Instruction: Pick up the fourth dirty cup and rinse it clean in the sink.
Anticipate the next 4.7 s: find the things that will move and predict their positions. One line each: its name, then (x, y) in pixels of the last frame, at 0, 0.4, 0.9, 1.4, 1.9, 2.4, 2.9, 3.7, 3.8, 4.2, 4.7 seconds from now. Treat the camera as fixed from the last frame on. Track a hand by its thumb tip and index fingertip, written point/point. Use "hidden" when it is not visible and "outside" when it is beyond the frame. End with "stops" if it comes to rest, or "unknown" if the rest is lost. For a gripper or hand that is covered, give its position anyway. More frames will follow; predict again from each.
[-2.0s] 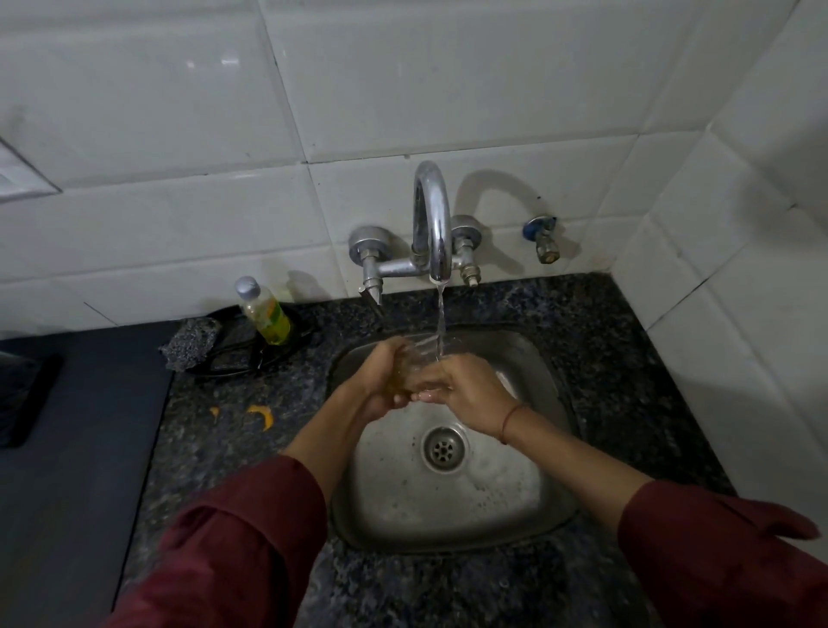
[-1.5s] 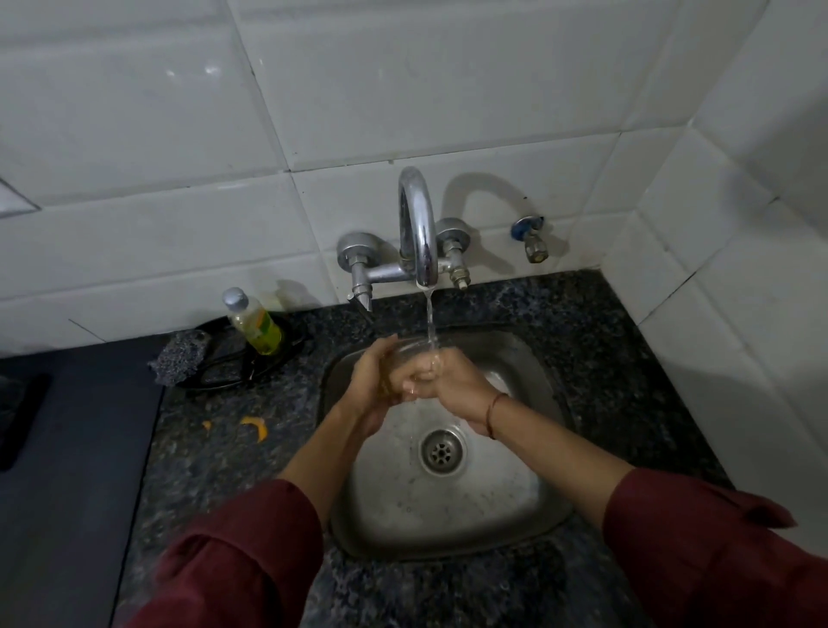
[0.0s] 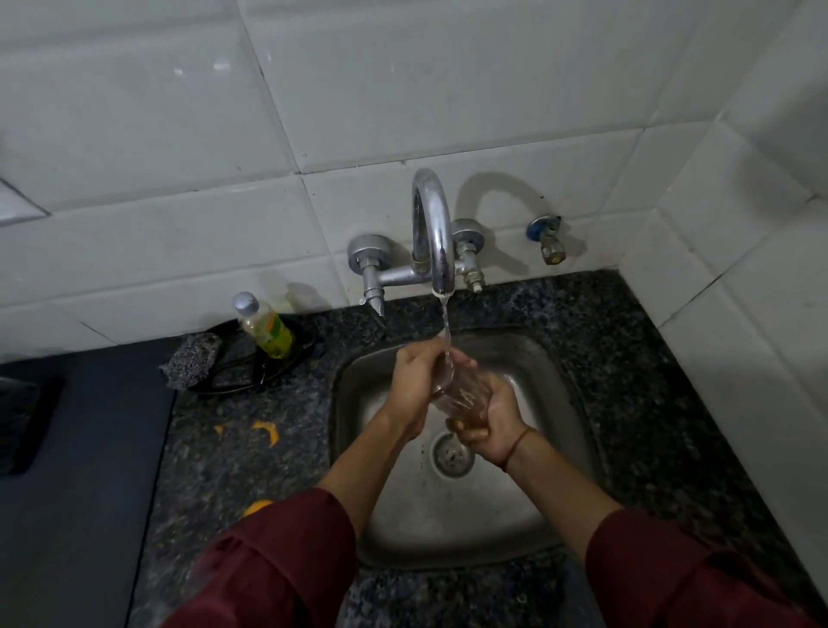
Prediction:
clear drinking glass: (459, 391) (457, 391) (448, 384) (441, 389) (440, 385) (451, 389) (437, 380) (429, 386) (425, 382) (427, 369) (416, 368)
left hand: (445, 337)/(468, 363) (463, 386)/(454, 375) (437, 369)/(455, 390) (427, 353)/(436, 378) (418, 350)/(431, 372) (439, 341)/(441, 366) (421, 337)/(425, 363) (407, 366)/(420, 380) (406, 367)/(414, 380) (410, 344)/(420, 359) (399, 346)/(412, 363)
right hand: (468, 378)/(444, 388) (467, 372)/(458, 384) (454, 354)/(457, 365) (449, 399)/(444, 361) (435, 421)/(446, 402) (445, 419)/(451, 396) (438, 400)/(439, 366) (423, 407)/(410, 398) (420, 414)/(399, 395) (418, 384)/(403, 380) (413, 400)/(394, 386)

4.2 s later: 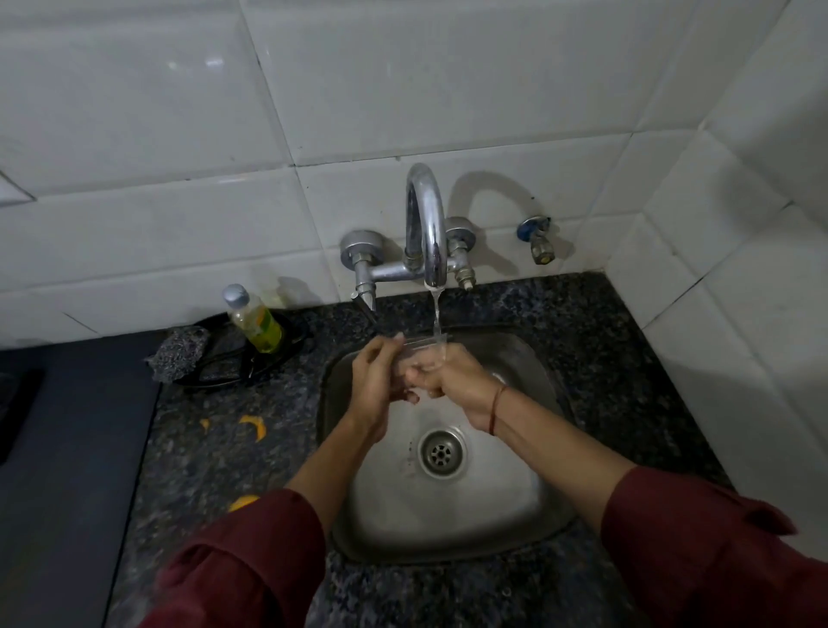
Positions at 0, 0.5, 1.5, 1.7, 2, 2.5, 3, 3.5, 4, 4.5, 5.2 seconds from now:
clear drinking glass: (418, 364) (407, 362) (409, 373) (413, 359) (408, 366) (425, 361) (420, 362) (421, 355) (438, 374) (447, 384) (446, 382)
left hand: (401, 339)/(411, 354) (390, 341)/(403, 358) (402, 353)/(423, 370) (394, 336)/(402, 356) (397, 340)/(415, 354) (407, 330)/(416, 347) (399, 333)/(404, 354) (398, 327)/(405, 347) (410, 367)/(434, 383) (421, 337)/(460, 350) (439, 333)/(454, 345)
right hand: (408, 378)/(394, 374) (403, 394)/(384, 380) (412, 406)/(401, 395) (404, 389)/(389, 376) (408, 394)/(391, 378) (412, 386)/(397, 369) (407, 384)/(396, 369) (407, 377)/(394, 365) (423, 370)/(448, 338) (455, 367)/(430, 381) (450, 367)/(427, 379)

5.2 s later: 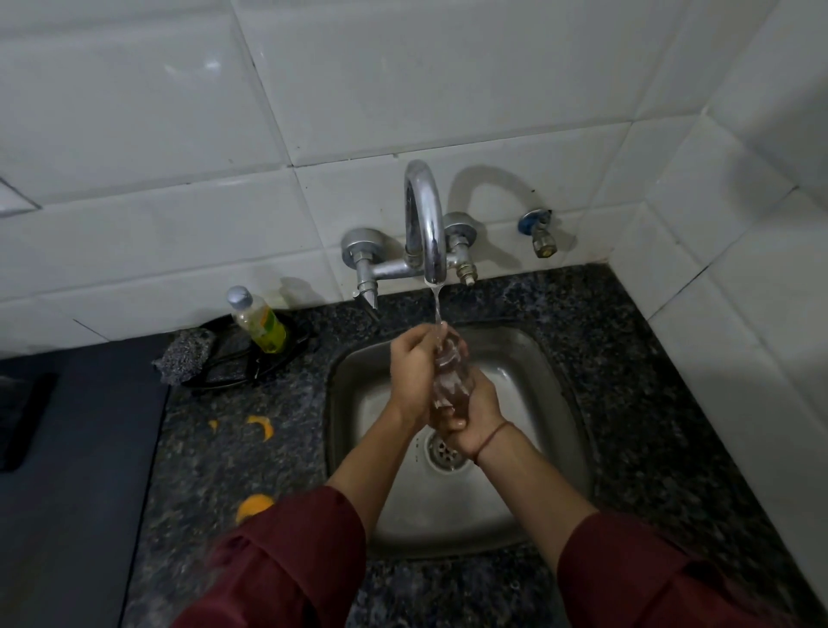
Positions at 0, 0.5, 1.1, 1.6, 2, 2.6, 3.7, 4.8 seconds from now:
clear drinking glass: (449, 378) (447, 368) (428, 363) (426, 385) (434, 362) (442, 378) (471, 418) (443, 368)
left hand: (441, 329)/(456, 341) (459, 346)/(441, 342) (419, 354)/(435, 373) (437, 372)/(459, 391) (404, 351)/(417, 360) (369, 291)/(363, 307) (452, 354)/(468, 372) (400, 362)/(422, 378)
right hand: (453, 362)/(430, 375) (466, 353)/(451, 362) (414, 336)/(430, 331) (402, 387)/(414, 345) (410, 379)/(434, 346) (416, 397)/(440, 369) (421, 425)/(432, 419) (416, 369)/(445, 337)

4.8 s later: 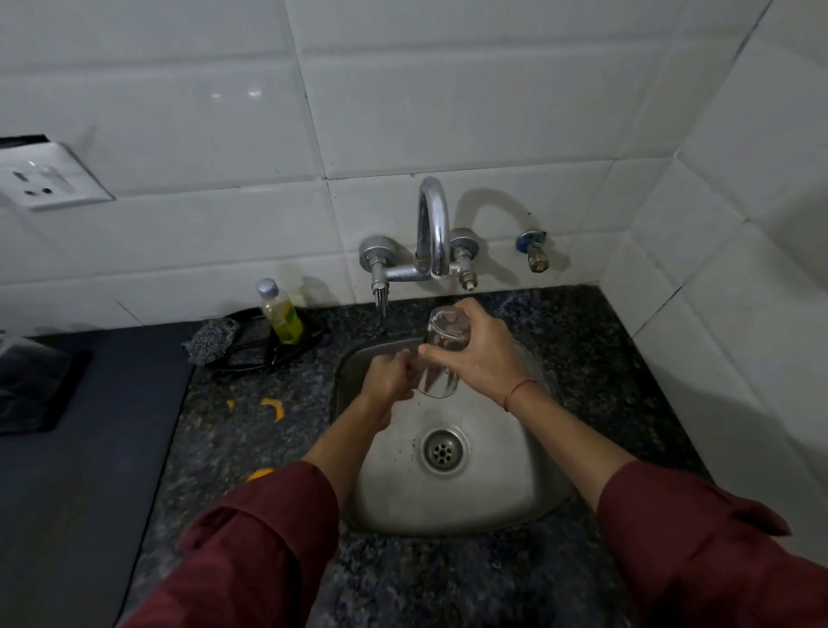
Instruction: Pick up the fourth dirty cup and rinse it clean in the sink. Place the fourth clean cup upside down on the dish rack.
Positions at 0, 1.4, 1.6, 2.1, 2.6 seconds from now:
clear drinking glass: (442, 351) (416, 396) (331, 401) outside outside
left hand: (405, 352)/(423, 367) (380, 383)/(386, 390) (290, 388)/(298, 394) outside outside
right hand: (419, 350)/(446, 325) (398, 378)/(423, 368) (310, 381)/(339, 375) outside outside

